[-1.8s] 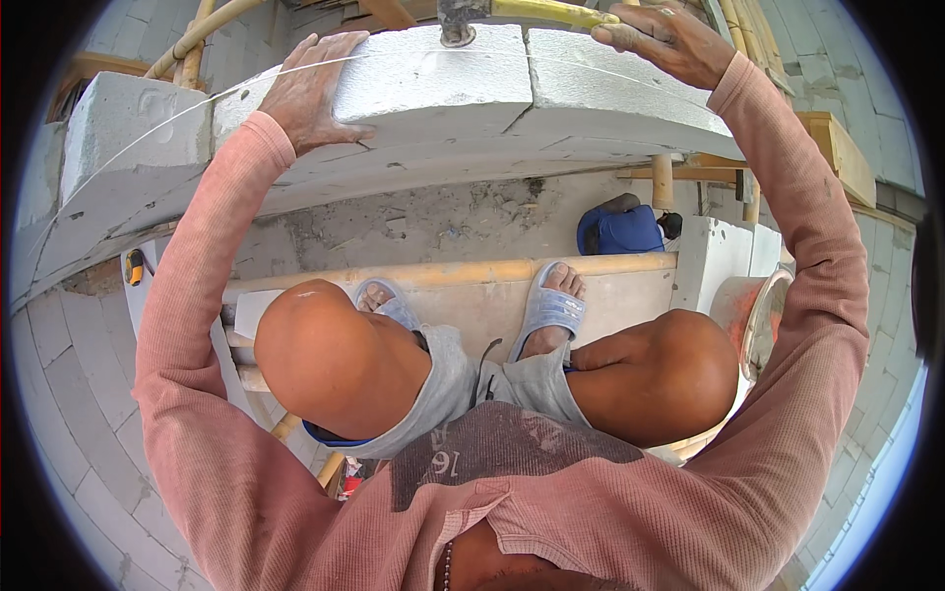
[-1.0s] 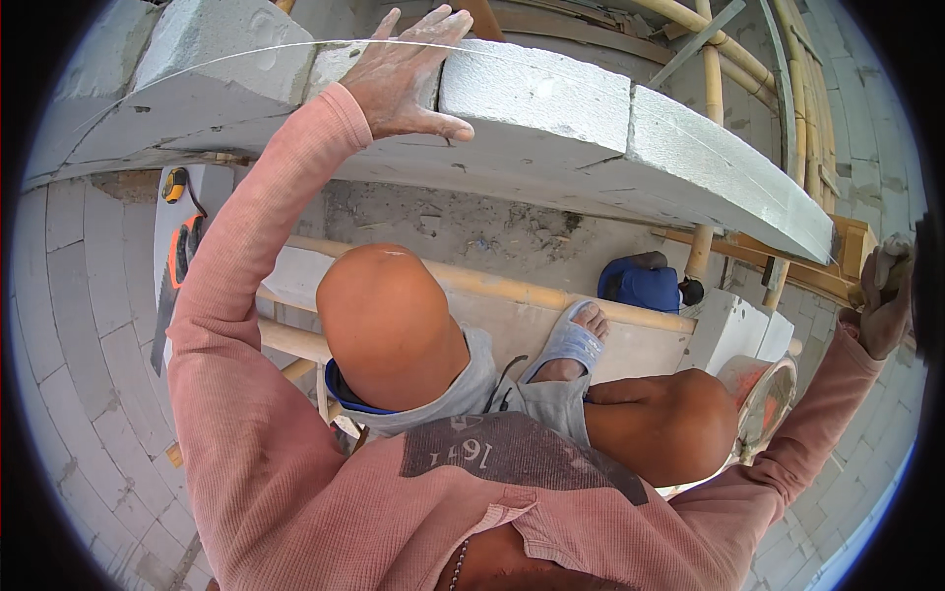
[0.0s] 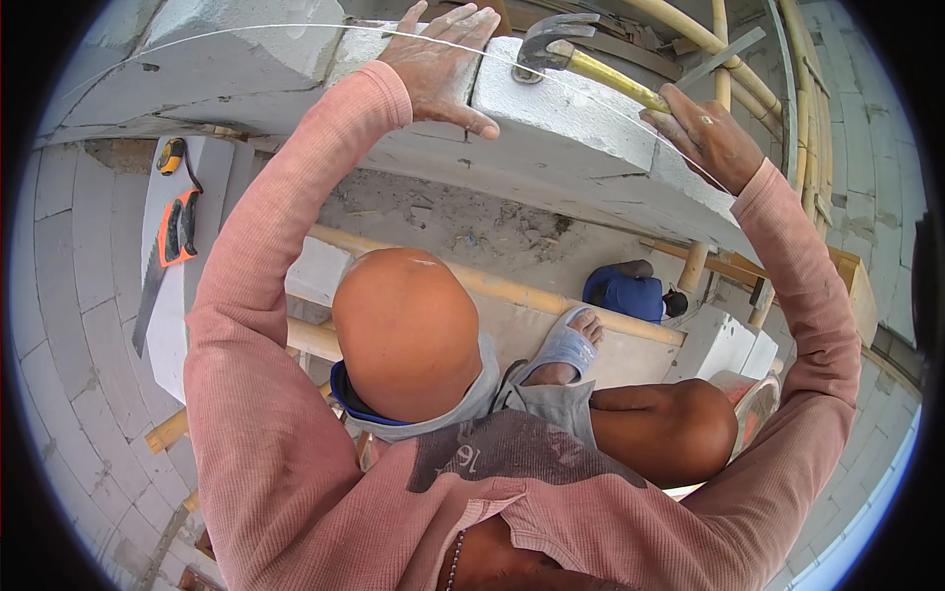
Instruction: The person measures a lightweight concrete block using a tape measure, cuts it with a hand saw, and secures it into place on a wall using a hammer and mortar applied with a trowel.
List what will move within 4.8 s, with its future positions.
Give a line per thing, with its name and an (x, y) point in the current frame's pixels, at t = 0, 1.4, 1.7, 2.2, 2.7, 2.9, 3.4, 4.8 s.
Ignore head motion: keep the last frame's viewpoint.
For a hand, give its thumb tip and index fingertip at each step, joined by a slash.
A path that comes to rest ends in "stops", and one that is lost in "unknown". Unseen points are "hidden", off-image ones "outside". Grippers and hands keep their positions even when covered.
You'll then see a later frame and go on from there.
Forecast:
claw hammer with yellow handle: (588, 66) (619, 364) stops
trowel with wooden handle: hidden (734, 463) (734, 463) (734, 463) (740, 448) (769, 470) (760, 447) (746, 187)
left hand: (485, 123)/(506, 19) (476, 120)/(540, 44) (494, 134)/(544, 41) (492, 123)/(540, 44) (479, 109)/(527, 27) (492, 115)/(534, 29) (488, 113)/(527, 26) (778, 85)/(789, 34)
right hand: (661, 117)/(657, 95) (627, 405)/(617, 402) (631, 412)/(629, 409) (725, 487)/(730, 476) (720, 455)/(724, 460) (741, 483)/(744, 488) (726, 463)/(720, 470) (762, 244)/(772, 228)

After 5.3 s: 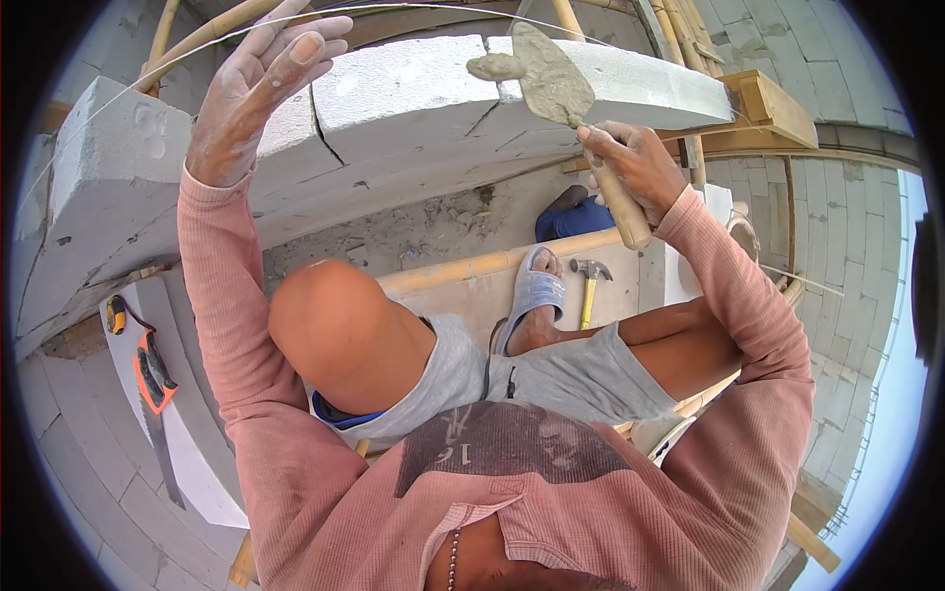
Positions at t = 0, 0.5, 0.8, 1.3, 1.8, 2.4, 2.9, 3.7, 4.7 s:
trowel with wooden handle: (569, 103) (532, 81) (586, 101) (451, 109) (358, 104) (405, 122) (355, 125) (371, 133) (756, 298)
left hand: (316, 67)/(317, 1) (255, 115)/(264, 72) (240, 139)/(222, 109) (255, 150)/(228, 119) (247, 147)/(222, 116) (239, 153)/(213, 120) (181, 177)/(171, 146) (201, 134)/(198, 84) (343, 198)/(329, 217)
right hand: (579, 129)/(584, 152) (556, 121)/(577, 127) (620, 125)/(614, 146) (502, 133)/(521, 158) (374, 150)/(424, 142) (438, 149)/(472, 169) (364, 147)/(401, 168) (405, 155)/(426, 181) (728, 354)/(742, 353)

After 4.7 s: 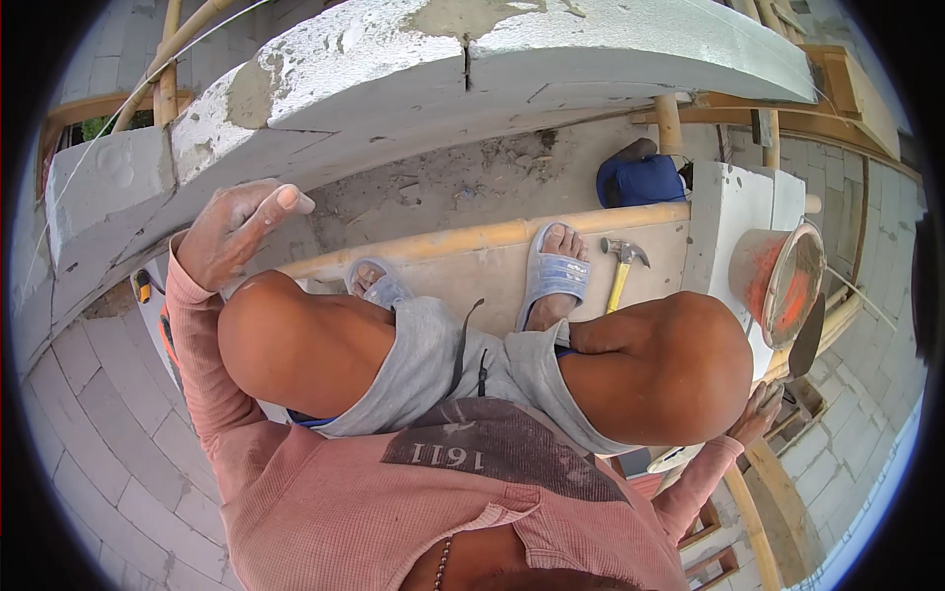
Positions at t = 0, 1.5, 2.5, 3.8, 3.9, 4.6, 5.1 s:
trowel with wooden handle: (803, 347) outside (421, 22) (863, 339) (835, 337) (783, 314) (783, 314)
right hand: (764, 382)/(780, 383) outside (474, 6)/(490, 7) (848, 371)/(844, 342) (814, 376)/(817, 362) (697, 262)/(708, 256) (693, 235)/(695, 211)

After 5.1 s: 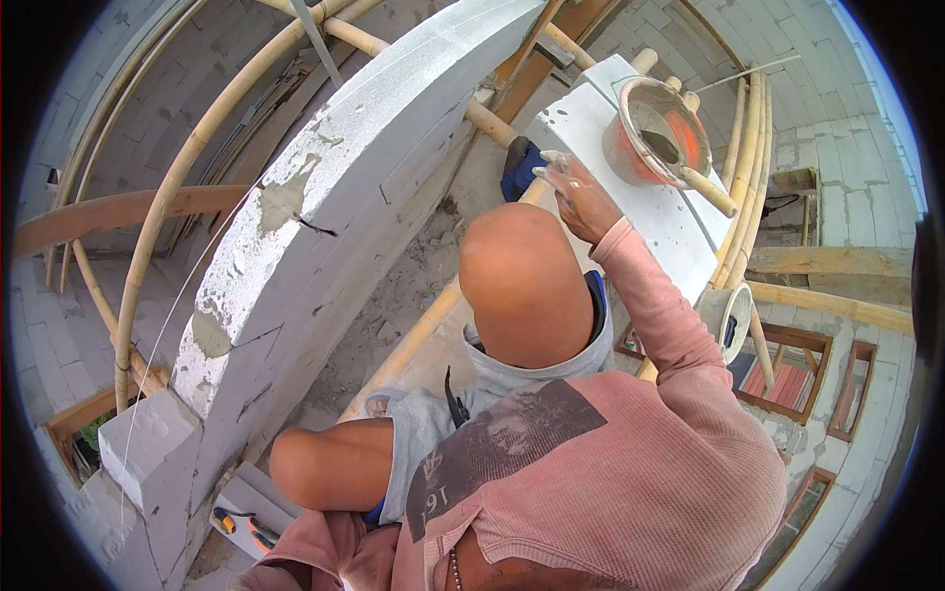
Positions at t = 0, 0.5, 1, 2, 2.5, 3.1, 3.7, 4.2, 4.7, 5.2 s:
left hand: (240, 580)/(235, 566) (377, 404)/(360, 369) (352, 417)/(327, 382) (191, 468)/(201, 463) (258, 518)/(298, 497) (225, 445)/(189, 419) (326, 400)/(278, 379) (246, 399)/(227, 381) (292, 377)/(297, 363) (290, 362)/(263, 337)
right hand: (558, 191)/(546, 174) (547, 218)/(537, 200) (523, 202)/(519, 179) (384, 299)/(358, 296) (391, 345)/(382, 320) (390, 314)/(360, 325) (370, 392)/(302, 399) (323, 361)/(274, 358) (328, 314)/(351, 309) (408, 348)/(400, 327)

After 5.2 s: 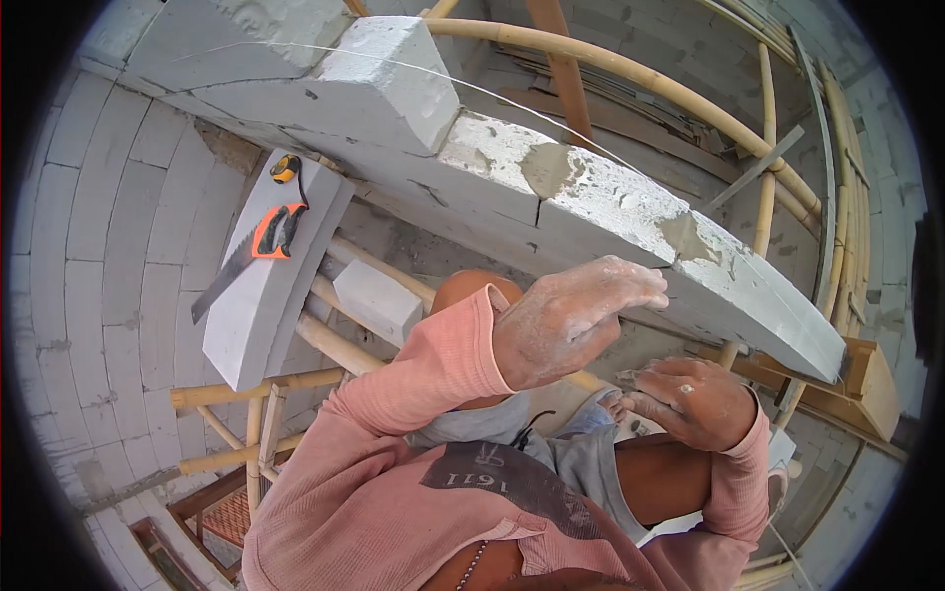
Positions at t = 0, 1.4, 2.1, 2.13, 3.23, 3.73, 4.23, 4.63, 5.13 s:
hand saw with orange handle: (251, 254) (251, 254) (251, 254) (251, 254) (251, 254) (251, 254) (252, 254) (252, 252) (237, 309)
left hand: (619, 313)/(657, 296) (569, 387)/(585, 352) (580, 368)/(606, 341) (580, 368)/(606, 341) (593, 399)/(598, 391) (282, 254)/(302, 238) (291, 228)/(312, 233) (284, 231)/(296, 232) (278, 371)/(279, 371)
right hand: (633, 408)/(637, 390) (591, 386)/(600, 369) (606, 409)/(614, 392) (608, 410)/(614, 391) (642, 398)/(624, 366) (618, 376)/(626, 353) (619, 379)/(623, 350) (619, 376)/(618, 347) (619, 370)/(618, 344)

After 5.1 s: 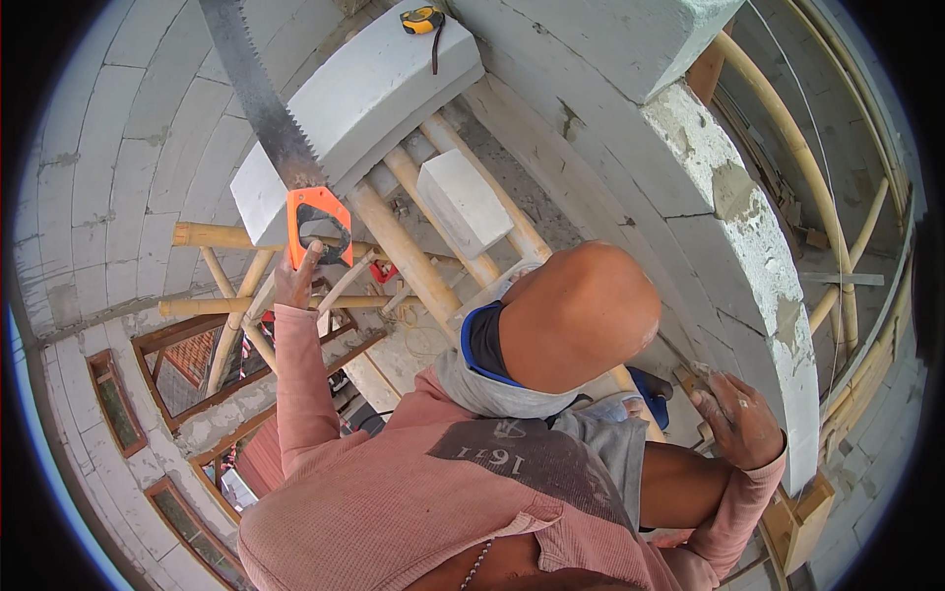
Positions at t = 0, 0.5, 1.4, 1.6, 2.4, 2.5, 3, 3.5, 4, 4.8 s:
trowel with wooden handle: (721, 569) (721, 569) (721, 569) (706, 565) (701, 579) (705, 582) outside outside (770, 446) (781, 273)
hand saw with orange handle: (288, 155) (349, 193) hidden hidden hidden hidden hidden hidden (452, 240) (452, 240)
left hand: (314, 241)/(312, 240) (289, 294)/(281, 284) (513, 212)/(510, 188) (528, 229)/(523, 204) (599, 245)/(584, 220) (611, 243)/(591, 217) (724, 266)/(692, 226) (764, 208)/(734, 168) unknown
right hand: (698, 404)/(702, 378) (693, 408)/(701, 382) outside (622, 575)/(631, 574) (645, 562)/(638, 572) (648, 566)/(634, 571) (633, 585)/(621, 582) (639, 582)/(625, 582) (735, 473)/(728, 479) (788, 360)/(803, 345)

